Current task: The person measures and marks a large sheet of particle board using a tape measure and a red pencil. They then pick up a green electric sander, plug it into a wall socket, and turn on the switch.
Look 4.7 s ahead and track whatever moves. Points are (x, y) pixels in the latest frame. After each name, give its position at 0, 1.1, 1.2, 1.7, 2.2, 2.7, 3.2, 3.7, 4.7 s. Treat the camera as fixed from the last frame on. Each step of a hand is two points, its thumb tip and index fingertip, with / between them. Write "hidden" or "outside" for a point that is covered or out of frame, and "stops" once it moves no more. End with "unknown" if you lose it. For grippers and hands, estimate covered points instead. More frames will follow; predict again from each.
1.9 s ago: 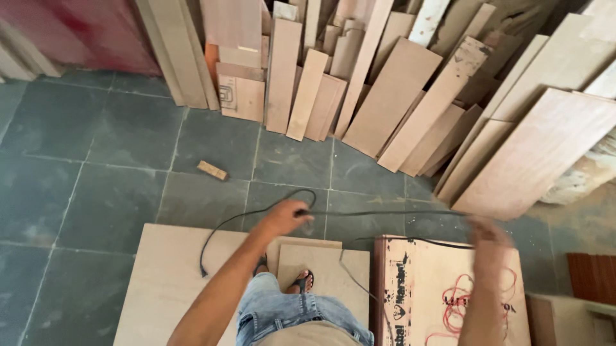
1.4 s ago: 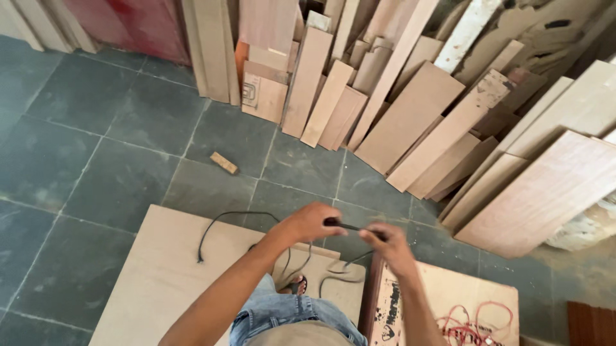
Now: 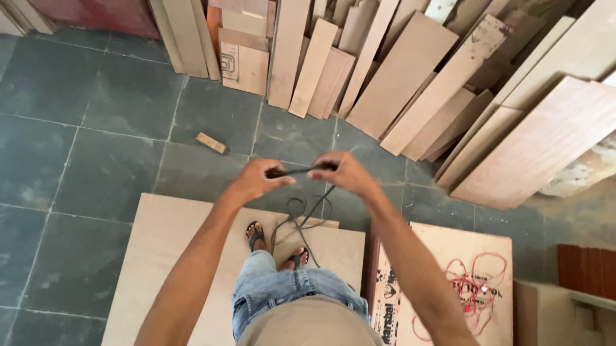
black power cord with plug: (300, 171) (326, 110) (319, 92) (307, 34) (286, 55) outside outside outside outside
left hand: (291, 184)/(281, 181) (231, 121)/(223, 122) (214, 102)/(211, 100) outside/(132, 7) outside outside outside/(296, 3) outside outside
right hand: (315, 170)/(319, 172) (427, 88)/(431, 84) (439, 80)/(442, 74) (479, 51)/(479, 62) (325, 56)/(328, 58) outside outside outside outside

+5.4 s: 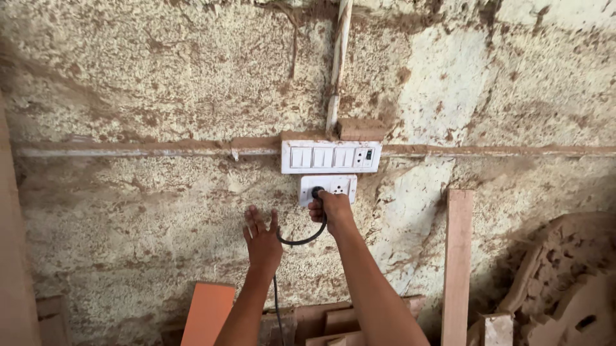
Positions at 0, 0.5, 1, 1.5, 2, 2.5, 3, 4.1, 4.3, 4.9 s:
black power cord with plug: (294, 242) (290, 229) (296, 234) (297, 237) (299, 250) (289, 234) (331, 273) outside outside outside
left hand: (271, 230)/(273, 206) (265, 224)/(270, 199) (271, 226)/(268, 202) (272, 222)/(269, 201) (266, 223)/(268, 203) (273, 227)/(271, 211) (334, 326)/(336, 331) outside outside outside
right hand: (321, 190)/(314, 196) (322, 180)/(317, 192) (336, 180)/(350, 158) (348, 179)/(363, 154) (359, 177)/(372, 150) (342, 264)/(355, 246) (354, 233)/(364, 214) outside outside outside

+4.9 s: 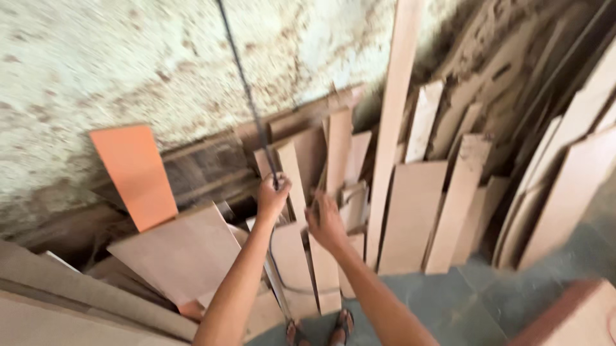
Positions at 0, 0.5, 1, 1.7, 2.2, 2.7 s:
black power cord with plug: (272, 226) (267, 149) (267, 197) (342, 254) stops
left hand: (289, 181)/(285, 179) (276, 190)/(255, 178) (264, 219)/(270, 216) (415, 318)/(424, 320) outside outside
right hand: (306, 210)/(317, 192) outside (241, 29)/outside (404, 313)/(386, 290) outside outside

